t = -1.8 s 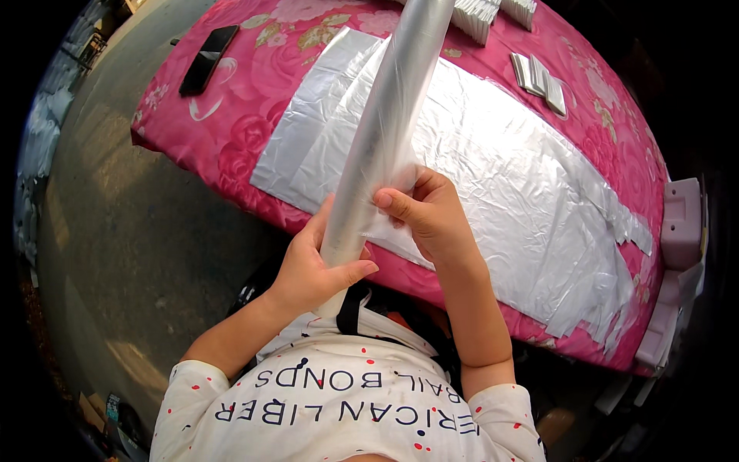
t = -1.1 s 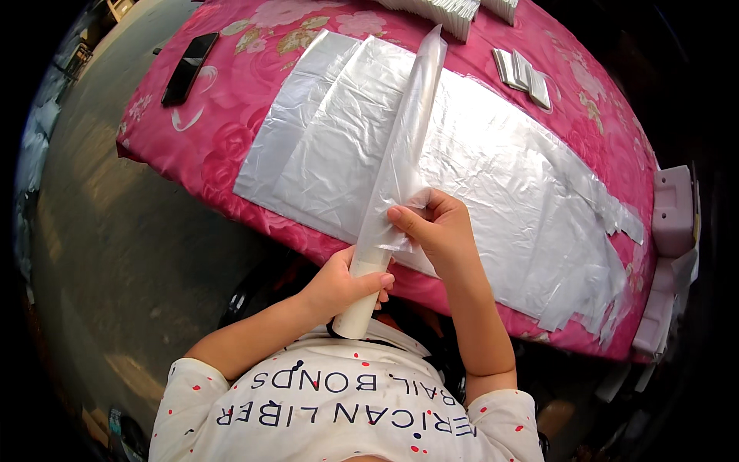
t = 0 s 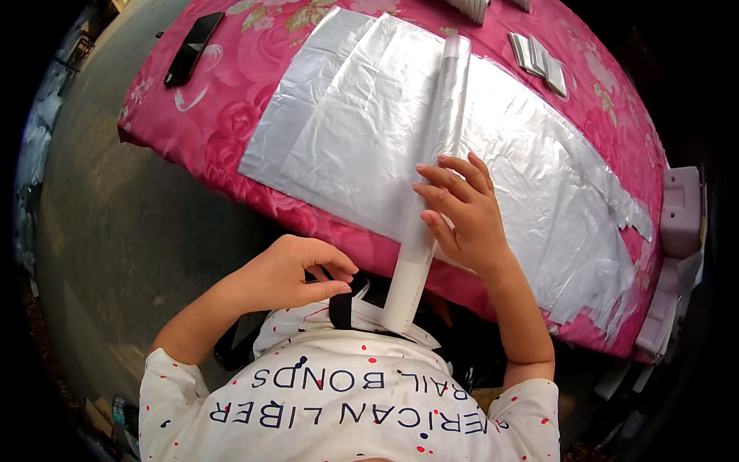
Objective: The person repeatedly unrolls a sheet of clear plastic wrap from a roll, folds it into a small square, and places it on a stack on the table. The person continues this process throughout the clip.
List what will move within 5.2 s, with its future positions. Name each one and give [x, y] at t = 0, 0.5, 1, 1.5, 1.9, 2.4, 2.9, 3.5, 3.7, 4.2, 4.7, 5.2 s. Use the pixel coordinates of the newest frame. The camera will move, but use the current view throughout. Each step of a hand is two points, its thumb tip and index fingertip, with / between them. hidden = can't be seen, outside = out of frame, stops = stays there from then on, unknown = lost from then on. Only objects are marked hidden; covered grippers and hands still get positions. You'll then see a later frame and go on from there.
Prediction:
white plastic tube: [434, 185] [452, 186] [447, 183] [444, 178] [444, 178] [443, 180] [429, 174] [351, 152] [348, 139] [375, 141] [376, 145] [398, 161]
translucent plastic bag: [442, 141] [458, 146] [453, 143] [446, 132] [455, 130] [449, 141] [436, 132] [360, 114] [356, 101] [384, 110] [384, 122] [410, 138]
left hand: [349, 290]/[353, 270] [331, 213]/[345, 196] [334, 203]/[343, 196] [338, 193]/[355, 183] [329, 190]/[343, 162] [391, 203]/[405, 142] [382, 169]/[400, 126] [332, 257]/[333, 238] [345, 270]/[346, 238] [360, 310]/[364, 262] [364, 298]/[363, 255] [323, 335]/[389, 314]
right hand: [422, 213]/[421, 190] [442, 223]/[444, 193] [427, 223]/[423, 193] [394, 188]/[393, 166] [407, 155]/[409, 145] [452, 169]/[469, 135] [418, 245]/[417, 190] [327, 174]/[315, 144] [337, 158]/[365, 99] [384, 191]/[397, 184] [378, 224]/[393, 218] [373, 299]/[343, 199]

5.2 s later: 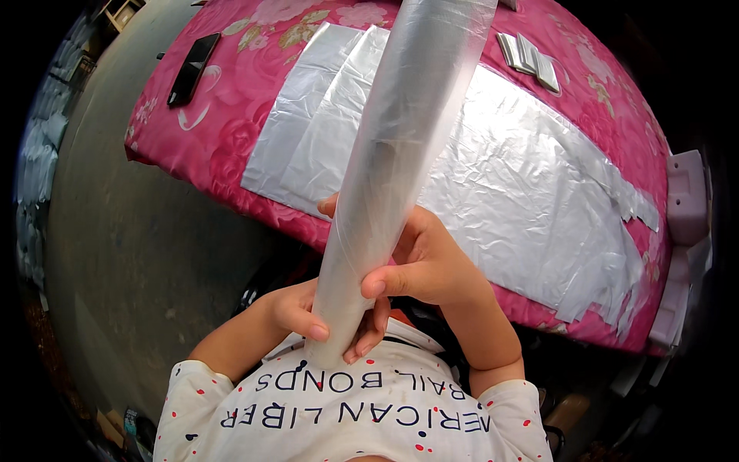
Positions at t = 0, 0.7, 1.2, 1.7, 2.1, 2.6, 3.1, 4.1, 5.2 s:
white plastic tube: [387, 167] [369, 213] [365, 221] [364, 227] [351, 264] [397, 225] [430, 192] [471, 197] [438, 88]
translucent plastic bag: [395, 144] [390, 187] [389, 197] [387, 203] [479, 174] [455, 174] [458, 158] [455, 169] [439, 190]
left hand: [319, 334]/[386, 316] [328, 274]/[331, 275] [322, 299]/[317, 284] [324, 301]/[320, 282] [270, 324]/[284, 322] [353, 236]/[368, 193] [394, 304]/[422, 247] [393, 297]/[429, 259] [382, 283]/[402, 273]
right hand: [363, 297]/[335, 206] [431, 225]/[434, 196] [461, 125]/[451, 122] [447, 139]/[451, 150] [551, 122]/[549, 128] [517, 110]/[514, 116] [503, 101]/[499, 107] [514, 221]/[503, 185] [445, 252]/[420, 225]

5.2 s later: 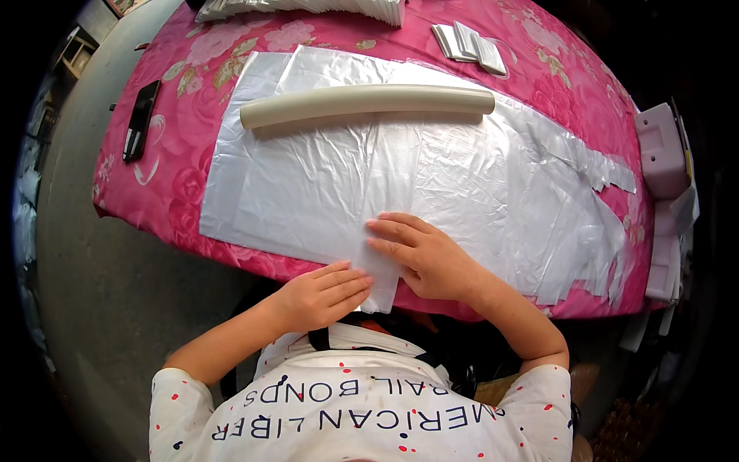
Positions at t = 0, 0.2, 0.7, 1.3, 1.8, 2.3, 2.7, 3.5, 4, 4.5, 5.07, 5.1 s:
translucent plastic bag: [388, 202] [390, 210] [388, 220] [397, 180] [397, 178] [398, 180] [395, 229] [397, 193] [399, 198] [396, 187] [341, 306] [346, 302]
left hand: [349, 303]/[366, 290] [355, 301]/[371, 287] [370, 245]/[382, 201] [402, 258]/[392, 191] [401, 254]/[391, 188] [374, 219]/[384, 207] [367, 276]/[391, 252] [377, 205]/[366, 151] [424, 243]/[401, 162] [338, 287]/[353, 272] [322, 319]/[325, 316] [324, 318]/[327, 314]
right hand: [406, 262]/[374, 241] [398, 259]/[376, 236] [412, 232]/[402, 220] [408, 190]/[411, 208] [407, 215]/[398, 183] [427, 197]/[404, 173] [414, 257]/[401, 244] [413, 196]/[418, 212] [411, 217]/[422, 222] [387, 192]/[392, 154] [345, 291]/[340, 280] [357, 285]/[358, 279]

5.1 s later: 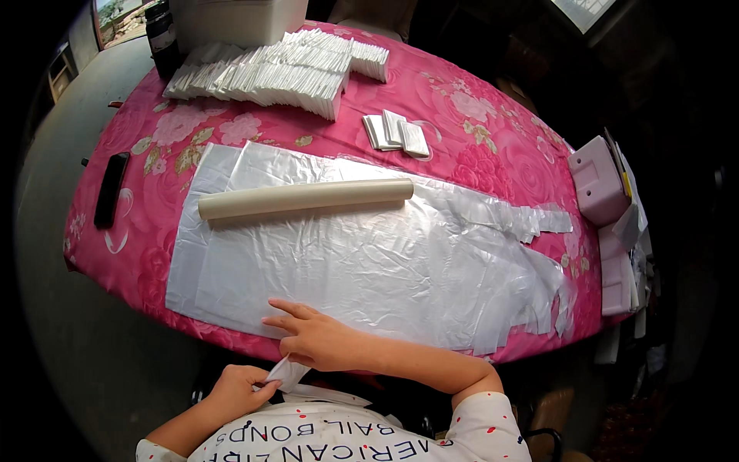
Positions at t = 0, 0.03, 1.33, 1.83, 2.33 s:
white plastic tube: [307, 195] [307, 195] [313, 266] [367, 281] [406, 298]
translucent plastic bag: [289, 372] [292, 369] [426, 143] stops
left hand: [275, 384]/[278, 382] [276, 384]/[279, 380] [337, 323]/[334, 268] [381, 341]/[386, 279] [408, 349]/[421, 293]
right hand: [292, 360]/[287, 351] [302, 355]/[302, 350] [382, 328]/[382, 291] [519, 287]/[529, 270] [428, 335]/[436, 302]

